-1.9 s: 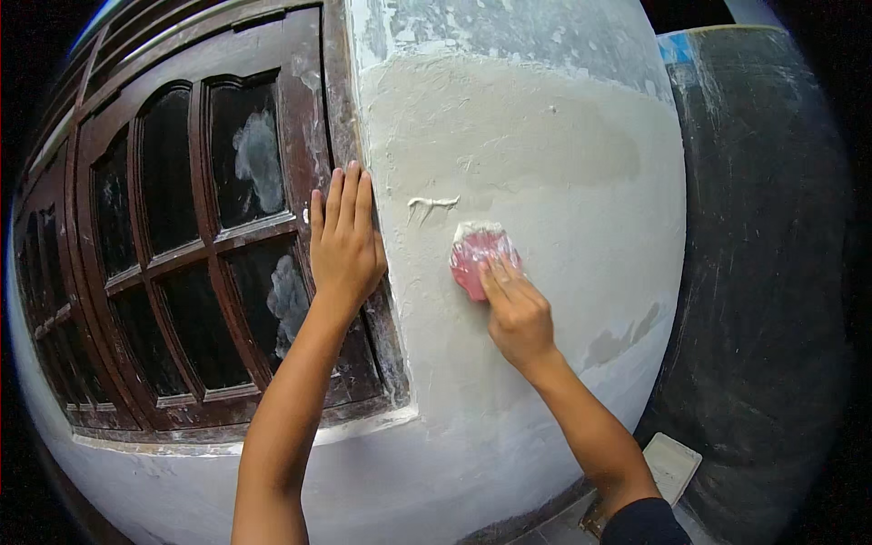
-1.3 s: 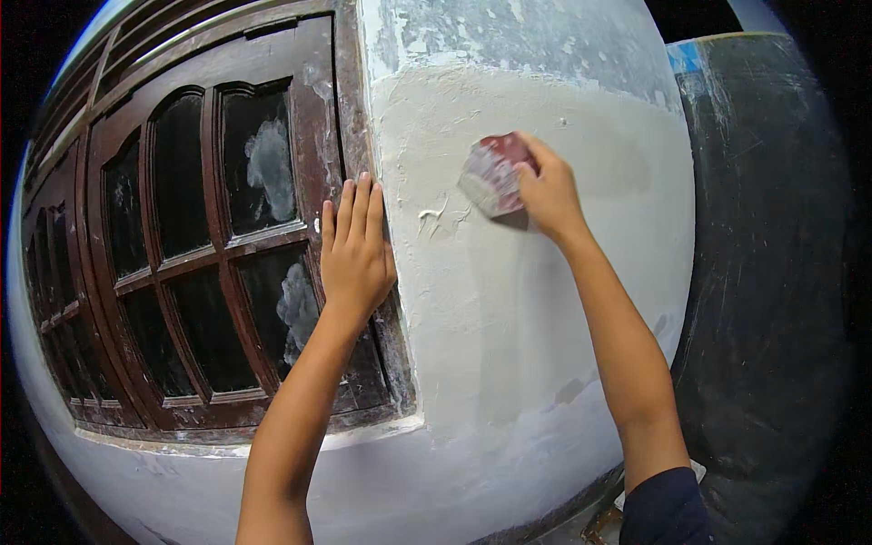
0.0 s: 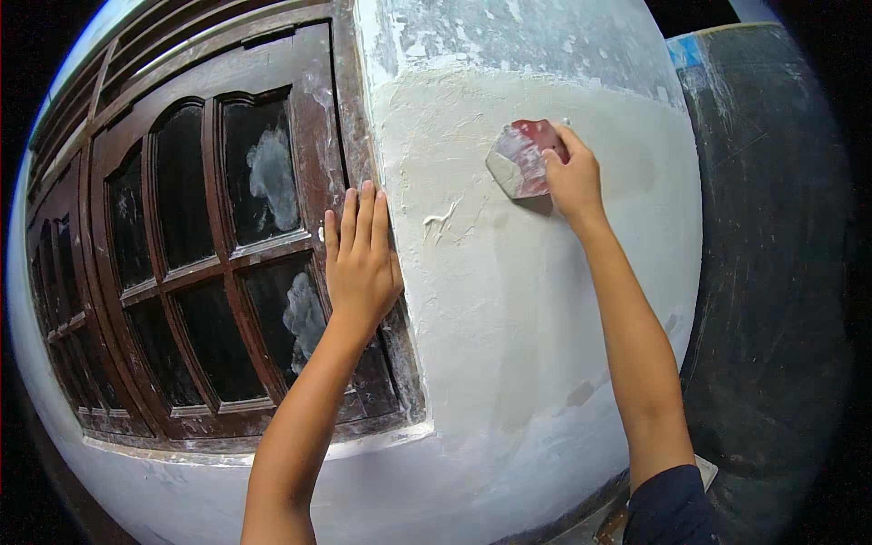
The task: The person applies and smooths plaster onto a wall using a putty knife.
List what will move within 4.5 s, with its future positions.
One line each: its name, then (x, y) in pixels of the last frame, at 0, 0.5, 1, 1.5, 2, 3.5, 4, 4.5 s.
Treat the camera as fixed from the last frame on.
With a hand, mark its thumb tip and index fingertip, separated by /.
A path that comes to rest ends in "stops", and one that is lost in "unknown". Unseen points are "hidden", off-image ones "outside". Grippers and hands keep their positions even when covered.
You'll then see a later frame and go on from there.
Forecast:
red plastic putty scraper: (525, 158) (514, 167) (471, 181) (470, 182) (489, 200) (514, 216) (503, 225) (534, 228)
right hand: (535, 159)/(531, 134) (533, 154)/(529, 129) (490, 156)/(466, 134) (491, 157)/(476, 134) (521, 194)/(523, 177) (537, 220)/(542, 205) (530, 224)/(538, 207) (554, 226)/(558, 212)

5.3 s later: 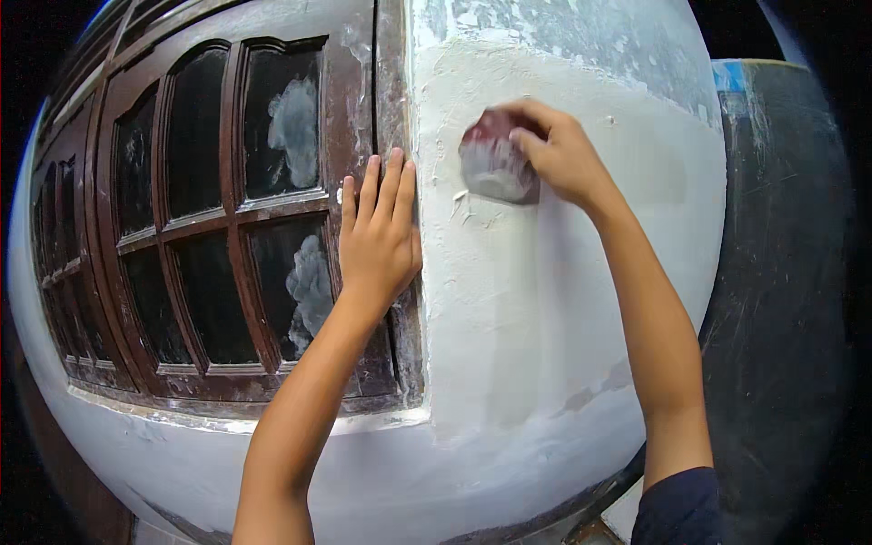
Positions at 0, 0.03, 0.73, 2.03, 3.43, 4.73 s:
red plastic putty scraper: (497, 157) (505, 143) (485, 163) (427, 146) (429, 70) (487, 220)
right hand: (520, 135)/(500, 114) (523, 129)/(506, 106) (510, 130)/(495, 112) (455, 123)/(415, 108) (475, 70)/(462, 51) (517, 238)/(520, 234)

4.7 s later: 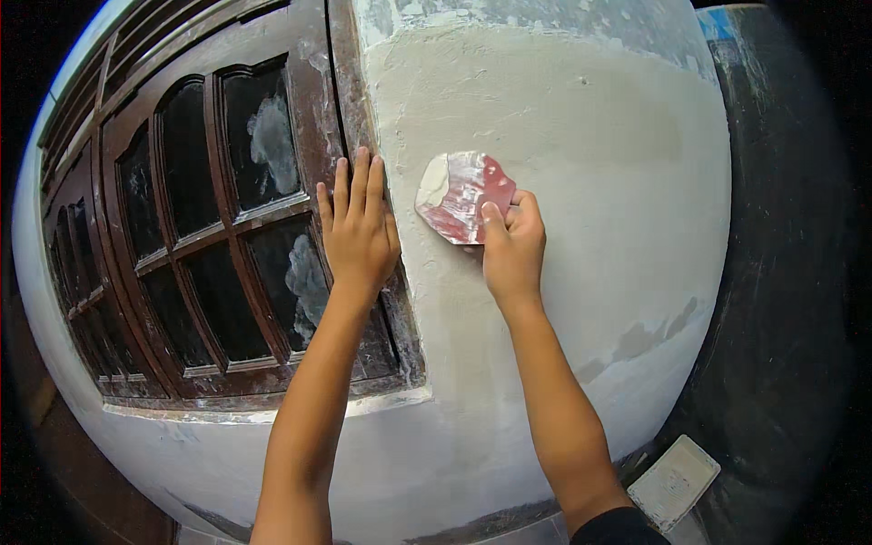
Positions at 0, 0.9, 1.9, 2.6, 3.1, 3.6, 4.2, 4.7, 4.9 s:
red plastic putty scraper: (462, 198) (458, 171) (464, 178) (513, 212) (492, 192) (481, 183) (515, 201) (548, 198) (501, 198)
right hand: (493, 212)/(499, 207) (496, 182)/(502, 175) (502, 183)/(505, 178) (537, 218)/(539, 211) (529, 197)/(532, 189) (516, 179)/(518, 173) (533, 197)/(531, 187) (573, 197)/(571, 191) (541, 195)/(540, 194)

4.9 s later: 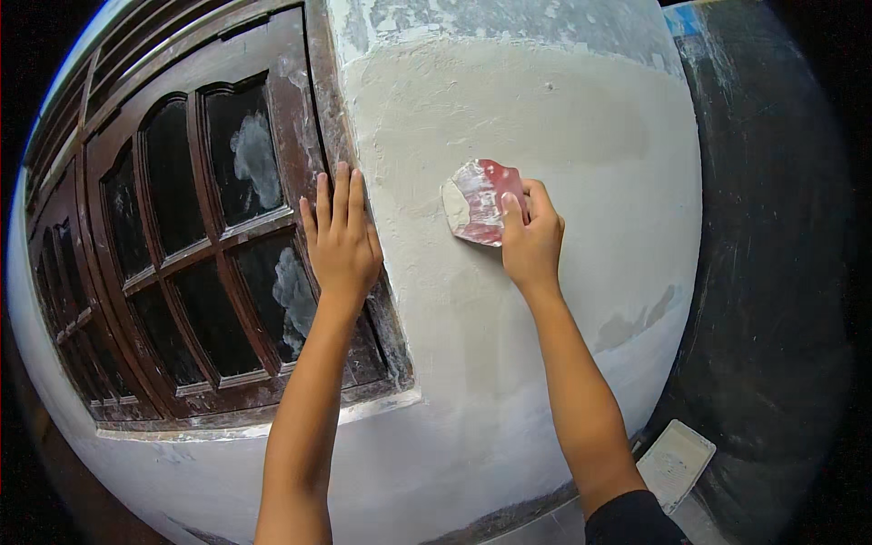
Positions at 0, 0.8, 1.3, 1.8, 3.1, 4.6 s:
red plastic putty scraper: (482, 202) (500, 187) (527, 186) (520, 190) (635, 398) (627, 399)
right hand: (520, 197)/(519, 196) (530, 184)/(528, 180) (544, 184)/(546, 188) (535, 190)/(539, 194) (642, 400)/(643, 394) (636, 399)/(624, 392)

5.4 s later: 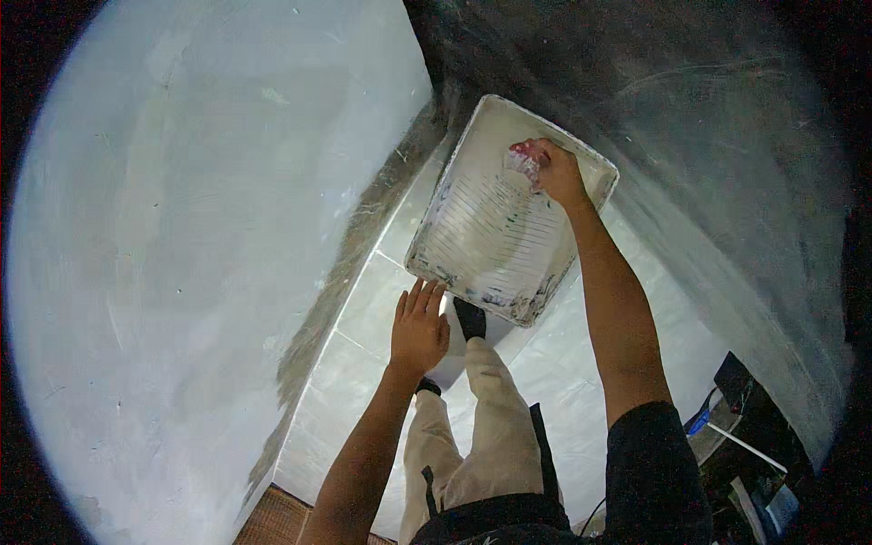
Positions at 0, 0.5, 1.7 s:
red plastic putty scraper: (525, 161) (537, 162) (495, 211)
left hand: (441, 319)/(438, 285) (435, 322)/(434, 291) (419, 337)/(414, 305)
right hand: (521, 165)/(525, 150) (530, 164)/(536, 149) (502, 201)/(500, 192)

